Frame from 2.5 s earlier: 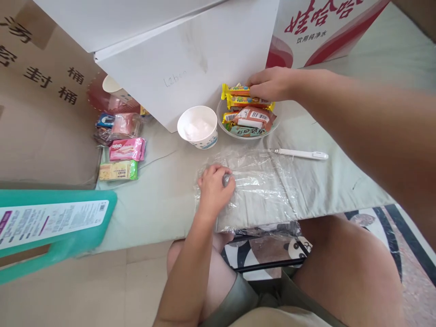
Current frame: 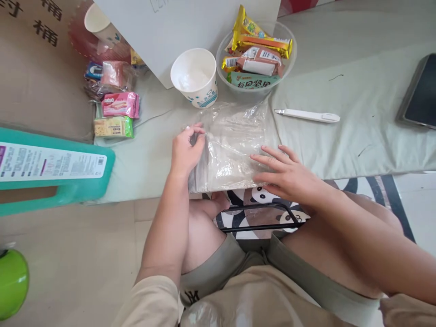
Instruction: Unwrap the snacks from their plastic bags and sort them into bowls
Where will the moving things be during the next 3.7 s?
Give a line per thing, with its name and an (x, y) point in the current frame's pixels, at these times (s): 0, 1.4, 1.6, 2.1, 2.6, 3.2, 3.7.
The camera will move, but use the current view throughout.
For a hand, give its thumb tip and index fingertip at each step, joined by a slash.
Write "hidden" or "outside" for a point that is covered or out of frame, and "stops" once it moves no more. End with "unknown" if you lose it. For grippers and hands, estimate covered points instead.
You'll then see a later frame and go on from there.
clear plastic bag: (233, 147) (256, 134) (253, 131) (257, 135) (252, 140) (255, 140) (255, 137)
left hand: (202, 137)/(206, 135) (207, 140)/(208, 148) (206, 137)/(207, 148) (211, 145)/(208, 155) (199, 137)/(201, 150) (205, 162)/(208, 149) (209, 151)/(212, 151)
right hand: (263, 183)/(254, 183) (310, 128)/(310, 136) (299, 128)/(305, 136) (305, 125)/(312, 135) stops

